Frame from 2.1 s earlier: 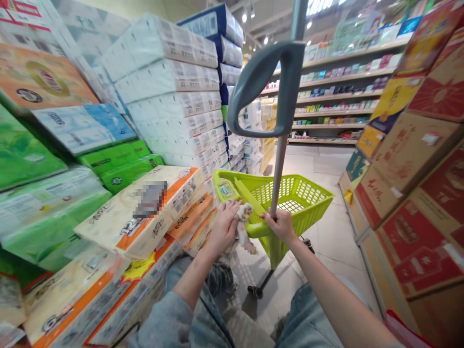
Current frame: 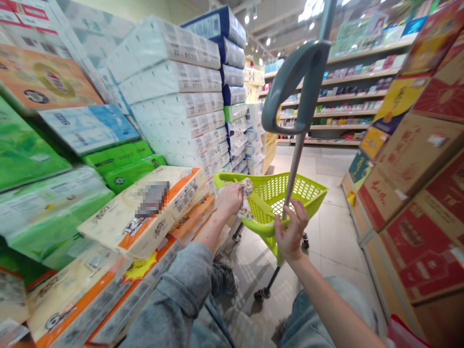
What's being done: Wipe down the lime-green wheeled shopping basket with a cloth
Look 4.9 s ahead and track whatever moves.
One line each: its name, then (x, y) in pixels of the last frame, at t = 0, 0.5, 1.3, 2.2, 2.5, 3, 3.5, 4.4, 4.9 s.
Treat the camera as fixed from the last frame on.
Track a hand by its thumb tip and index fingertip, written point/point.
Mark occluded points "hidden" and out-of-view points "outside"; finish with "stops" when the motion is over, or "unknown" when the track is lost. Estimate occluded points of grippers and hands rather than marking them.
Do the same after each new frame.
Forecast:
lime-green wheeled shopping basket: (270, 206) (268, 205) (260, 202) stops
white patterned cloth: (245, 196) (251, 201) (239, 203) (234, 198) (241, 210) (235, 199) (227, 196) (222, 212) (224, 205)
left hand: (242, 189)/(243, 193) (247, 192)/(247, 197) (239, 196)/(238, 201) (231, 192)/(233, 193) (235, 213)/(239, 200) (230, 195)/(232, 189) (221, 186)/(221, 193) (252, 211)/(252, 200) unknown
right hand: (277, 218)/(283, 207) (267, 218)/(269, 227) (262, 213)/(267, 223) (253, 226)/(252, 218) (255, 224)/(262, 194) (248, 231)/(254, 197) (252, 229)/(257, 217) (259, 224)/(267, 225) (263, 223)/(268, 223)

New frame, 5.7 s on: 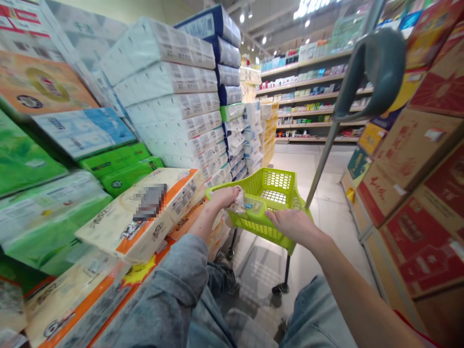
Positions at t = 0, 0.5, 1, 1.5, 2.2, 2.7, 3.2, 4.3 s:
lime-green wheeled shopping basket: (264, 203) (273, 204) (271, 201) (269, 204) (266, 203) (269, 201) (275, 200) (280, 197)
white patterned cloth: (236, 201) (256, 208) (276, 214) (260, 210) (227, 208) (234, 207) (244, 209) (264, 209)
left hand: (238, 191)/(236, 197) (263, 196)/(260, 205) (284, 202)/(281, 205) (261, 203)/(265, 202) (221, 213)/(224, 203) (232, 212)/(233, 205) (247, 223)/(240, 216) (264, 221)/(265, 205)
right hand: (268, 213)/(278, 223) (285, 210)/(295, 219) (287, 208)/(297, 218) (287, 203)/(297, 217) (288, 204)/(298, 218) (297, 200)/(306, 211) (309, 198)/(312, 207) (287, 191)/(293, 198)

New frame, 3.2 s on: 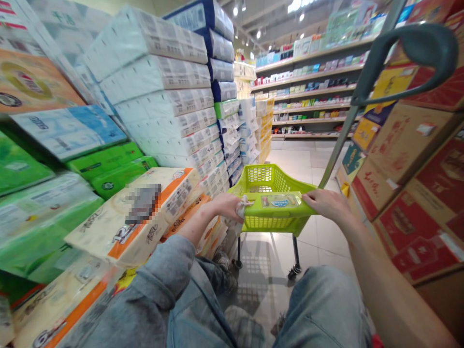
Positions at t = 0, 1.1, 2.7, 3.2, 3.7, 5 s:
lime-green wheeled shopping basket: (271, 198) (276, 195) (276, 201) (275, 204) (271, 205) (268, 211)
white patterned cloth: (240, 208) (260, 208) (255, 210) (260, 191) (284, 201) (300, 197)
left hand: (243, 223)/(236, 215) (261, 219)/(261, 203) (258, 211)/(264, 211) (265, 198)/(261, 189) (283, 213)/(285, 198) (303, 202)/(306, 195)
right hand: (304, 195)/(308, 204) (283, 189)/(289, 195) (301, 191)/(299, 197) (297, 193)/(293, 199) (303, 192)/(294, 200) (314, 188)/(317, 201)

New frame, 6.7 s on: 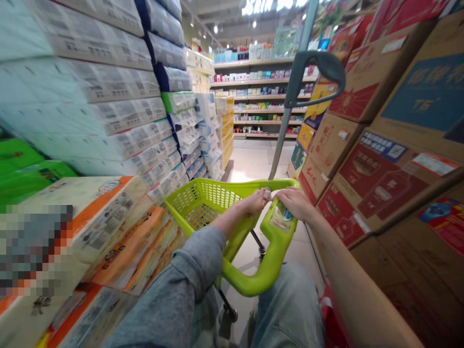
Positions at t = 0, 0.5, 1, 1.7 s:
white patterned cloth: (266, 195) (254, 210) (237, 231) (239, 285)

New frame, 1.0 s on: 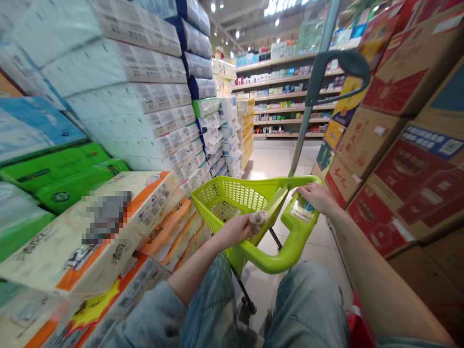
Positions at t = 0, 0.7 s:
white patterned cloth: (257, 220) (259, 263)
left hand: (256, 225)/(261, 224) (257, 279)/(259, 256)

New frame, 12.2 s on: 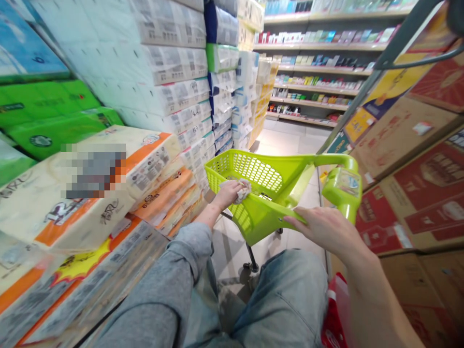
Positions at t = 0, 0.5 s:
white patterned cloth: (242, 190) (232, 184)
left hand: (244, 193)/(246, 190) (232, 185)/(236, 183)

